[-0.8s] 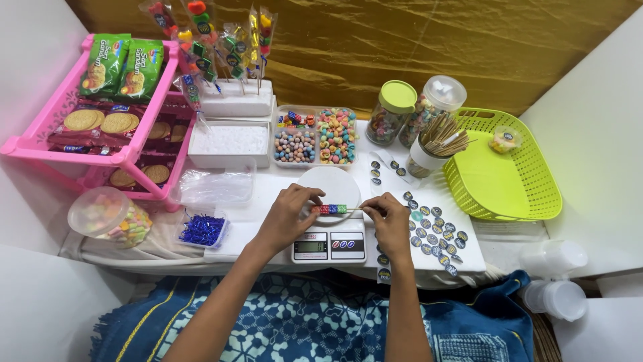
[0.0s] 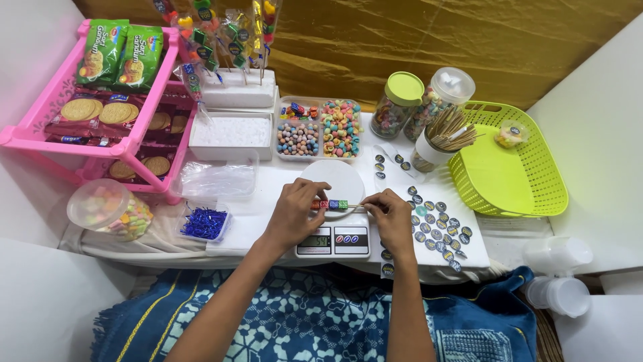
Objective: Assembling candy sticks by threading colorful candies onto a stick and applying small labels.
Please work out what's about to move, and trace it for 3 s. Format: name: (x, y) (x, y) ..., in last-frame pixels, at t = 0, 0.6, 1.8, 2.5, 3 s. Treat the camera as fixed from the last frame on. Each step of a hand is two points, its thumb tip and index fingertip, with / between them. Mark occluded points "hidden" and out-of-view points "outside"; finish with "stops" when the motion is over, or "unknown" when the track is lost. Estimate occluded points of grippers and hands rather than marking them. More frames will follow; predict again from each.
left hand: (323, 208)/(330, 188) (329, 210)/(336, 187) (331, 211)/(340, 185) (223, 175)/(224, 161) (211, 182)/(215, 179)
right hand: (365, 206)/(361, 204) (362, 208)/(357, 206) (360, 208)/(357, 206) (379, 198)/(378, 195) (385, 196)/(383, 196)

